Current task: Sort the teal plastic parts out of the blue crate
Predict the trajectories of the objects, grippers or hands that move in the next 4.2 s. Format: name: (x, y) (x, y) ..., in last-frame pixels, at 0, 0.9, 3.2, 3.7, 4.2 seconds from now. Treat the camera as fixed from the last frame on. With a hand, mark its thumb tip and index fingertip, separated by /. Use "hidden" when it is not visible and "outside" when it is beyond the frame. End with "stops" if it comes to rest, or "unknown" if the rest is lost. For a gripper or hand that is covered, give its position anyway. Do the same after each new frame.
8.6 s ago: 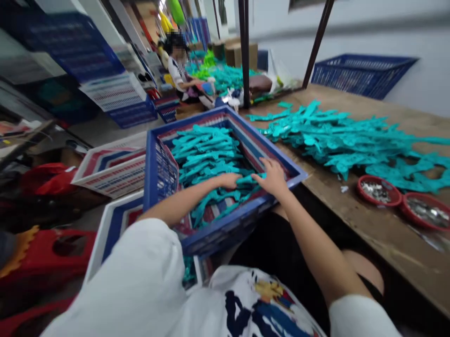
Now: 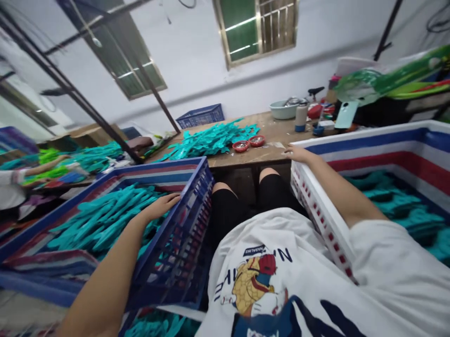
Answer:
teal plastic part: hidden hidden (174, 229) (157, 190) (30, 180)
left hand: (182, 198)/(184, 198) (186, 195)/(181, 200) (170, 242)/(164, 238) (127, 199)/(137, 192) (84, 201)/(61, 192)
right hand: (282, 158)/(282, 154) (279, 157)/(281, 152) (259, 177)/(258, 181) (229, 165)/(223, 166) (149, 212)/(119, 198)

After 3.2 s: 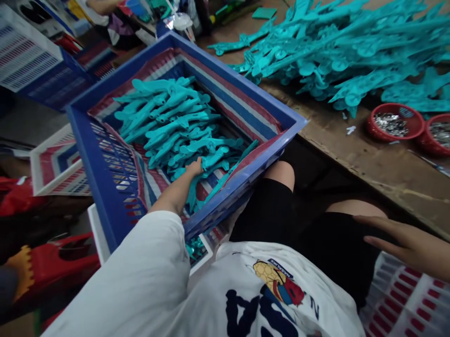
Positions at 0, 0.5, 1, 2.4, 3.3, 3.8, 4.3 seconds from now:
teal plastic part: (212, 160) (202, 126) hidden hidden hidden hidden hidden
teal plastic part: hidden hidden hidden hidden (195, 143) (24, 123) outside
left hand: (205, 172)/(202, 162) (161, 128)/(177, 116) unknown
right hand: (362, 235)/(351, 225) (347, 216)/(332, 200) (161, 245)/(88, 253) unknown

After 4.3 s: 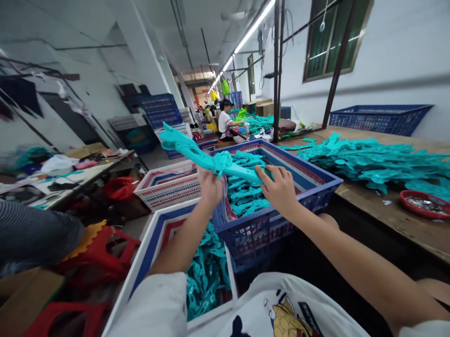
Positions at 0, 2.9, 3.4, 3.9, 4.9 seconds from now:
teal plastic part: hidden hidden (271, 175) (254, 131) hidden
right hand: (262, 179)/(253, 168) (312, 180)/(311, 184) (307, 180)/(310, 176) (273, 174)/(276, 155) unknown

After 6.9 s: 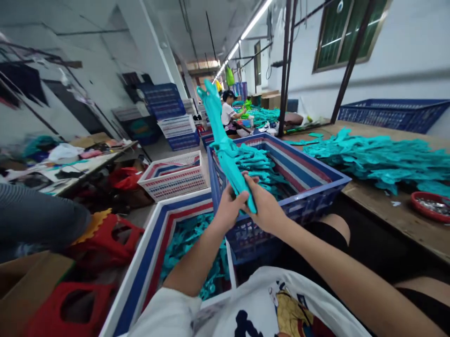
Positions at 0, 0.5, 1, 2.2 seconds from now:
teal plastic part: (222, 150) (192, 160) hidden hidden
teal plastic part: (227, 153) (289, 149) hidden hidden
left hand: (240, 182)/(237, 164) (192, 201)/(194, 189) (217, 185)/(215, 181) (246, 150)/(247, 142)
right hand: (239, 200)/(241, 172) (307, 160)/(289, 166) (328, 142)/(324, 147) (292, 174)/(299, 154)

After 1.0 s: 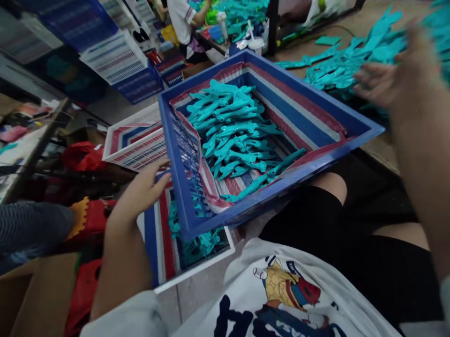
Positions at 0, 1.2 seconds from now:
left hand: (176, 177)/(176, 166) (207, 106)/(205, 88)
right hand: (355, 62)/(343, 72) (285, 136)/(299, 98)

